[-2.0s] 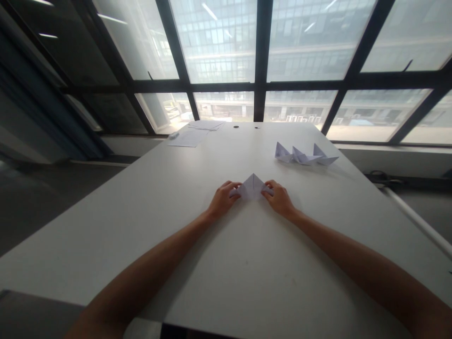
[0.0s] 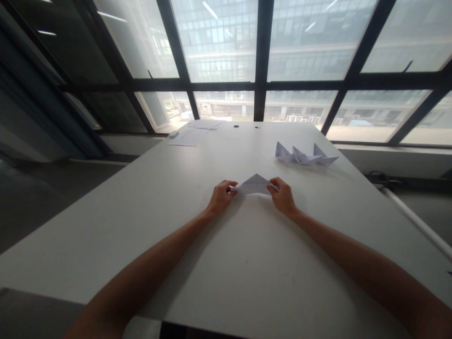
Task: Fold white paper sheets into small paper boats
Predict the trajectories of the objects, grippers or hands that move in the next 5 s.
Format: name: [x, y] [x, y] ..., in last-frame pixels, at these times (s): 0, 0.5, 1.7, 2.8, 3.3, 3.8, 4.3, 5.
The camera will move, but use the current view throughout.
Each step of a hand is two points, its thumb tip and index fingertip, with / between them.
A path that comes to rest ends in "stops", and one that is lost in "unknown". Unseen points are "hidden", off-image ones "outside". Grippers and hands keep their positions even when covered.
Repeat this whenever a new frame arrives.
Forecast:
folded white paper sheet: [254, 186] [255, 187] [252, 185] [247, 175] [250, 177] [249, 177] [251, 181] [252, 195]
left hand: [237, 191]/[239, 186] [238, 188]/[238, 187] [239, 187]/[238, 191] [232, 181]/[232, 185] [235, 183]/[234, 187] [234, 182]/[234, 187] [234, 186]/[236, 183] [239, 200]/[252, 189]
right hand: [268, 187]/[268, 185] [266, 189]/[266, 188] [267, 183]/[265, 184] [267, 186]/[265, 179] [273, 179]/[275, 175] [269, 181]/[268, 183] [273, 182]/[270, 176] [271, 189]/[271, 192]

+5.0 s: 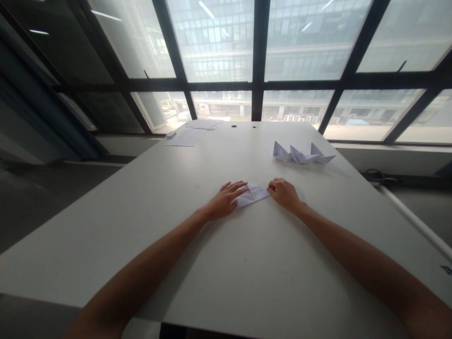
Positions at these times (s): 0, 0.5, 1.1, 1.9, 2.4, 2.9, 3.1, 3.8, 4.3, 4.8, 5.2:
left hand: [238, 200]/[251, 189] [246, 202]/[248, 188] [247, 203]/[248, 188] [252, 205]/[245, 190] [249, 201]/[243, 189] [240, 190]/[240, 182] [238, 187]/[240, 179] [238, 189]/[242, 185] [245, 201]/[250, 185] [247, 203]/[252, 192] [245, 198]/[249, 185]
right hand: [270, 188]/[270, 191] [252, 200]/[253, 187] [255, 197]/[253, 184] [252, 201]/[253, 189] [251, 199]/[252, 191] [257, 190]/[260, 174] [257, 191]/[257, 179] [261, 188]/[252, 184] [262, 194]/[249, 187] [257, 201]/[249, 192] [255, 210]/[250, 187]

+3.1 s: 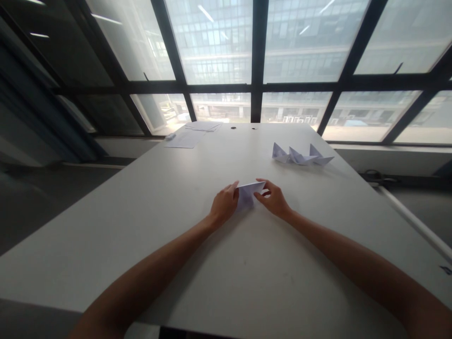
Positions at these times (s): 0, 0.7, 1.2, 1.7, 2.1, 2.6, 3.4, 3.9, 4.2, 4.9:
folded white paper sheet: [248, 192] [248, 196] [250, 200] [251, 204] [250, 202] [251, 203] [253, 207] stops
left hand: [237, 189]/[240, 181] [237, 191]/[241, 187] [244, 203]/[249, 187] [246, 205]/[252, 194] [245, 200]/[249, 187] [253, 214]/[251, 191] [252, 218]/[257, 197] [253, 220]/[259, 198] [252, 220]/[261, 203] [253, 216]/[253, 194]
right hand: [256, 193]/[256, 181] [260, 190]/[252, 186] [261, 196]/[248, 189] [256, 203]/[248, 194] [254, 212]/[249, 189] [257, 202]/[251, 188] [256, 199]/[254, 186] [259, 194]/[258, 184] [260, 193]/[258, 185] [258, 199]/[252, 187]

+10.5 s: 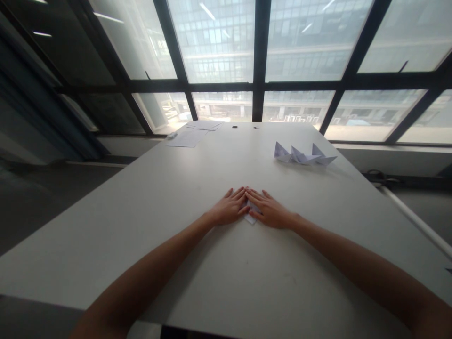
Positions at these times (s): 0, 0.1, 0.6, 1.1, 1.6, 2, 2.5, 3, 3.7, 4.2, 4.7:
left hand: [250, 208]/[253, 192] [250, 208]/[253, 192] [250, 208]/[251, 191] [251, 209]/[253, 191] [251, 211]/[255, 196] [251, 210]/[253, 193] [251, 212]/[253, 192] [251, 212]/[253, 191] [250, 208]/[253, 193] [248, 206]/[249, 202] [244, 197]/[243, 201]
right hand: [250, 212]/[244, 193] [250, 213]/[244, 193] [263, 196]/[257, 184] [250, 212]/[246, 191] [255, 201]/[252, 185] [263, 196]/[261, 185] [257, 201]/[255, 187] [254, 205]/[252, 187] [259, 199]/[257, 189] [260, 193]/[257, 190] [260, 194]/[257, 195]

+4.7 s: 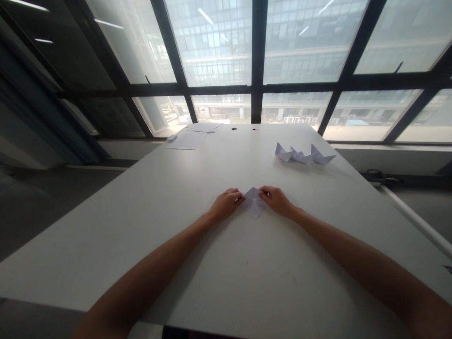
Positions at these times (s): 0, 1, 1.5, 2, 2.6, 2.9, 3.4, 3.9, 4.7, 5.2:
folded white paper sheet: [254, 202] [256, 202] [253, 201] [253, 201] [253, 201] [254, 202] [252, 204] [254, 204] [254, 192] [251, 195]
left hand: [244, 198]/[243, 202] [250, 208]/[257, 195] [252, 209]/[254, 191] [250, 207]/[250, 191] [249, 206]/[251, 192] [247, 205]/[252, 193] [247, 202]/[248, 195] [250, 206]/[253, 193] [246, 189]/[250, 190] [249, 193]/[254, 194]
right hand: [260, 194]/[257, 195] [264, 194]/[256, 190] [251, 205]/[250, 189] [254, 202]/[253, 189] [255, 202]/[253, 189] [256, 198]/[253, 195] [256, 201]/[252, 194] [257, 200]/[254, 193] [259, 192]/[259, 189] [255, 192]/[256, 195]

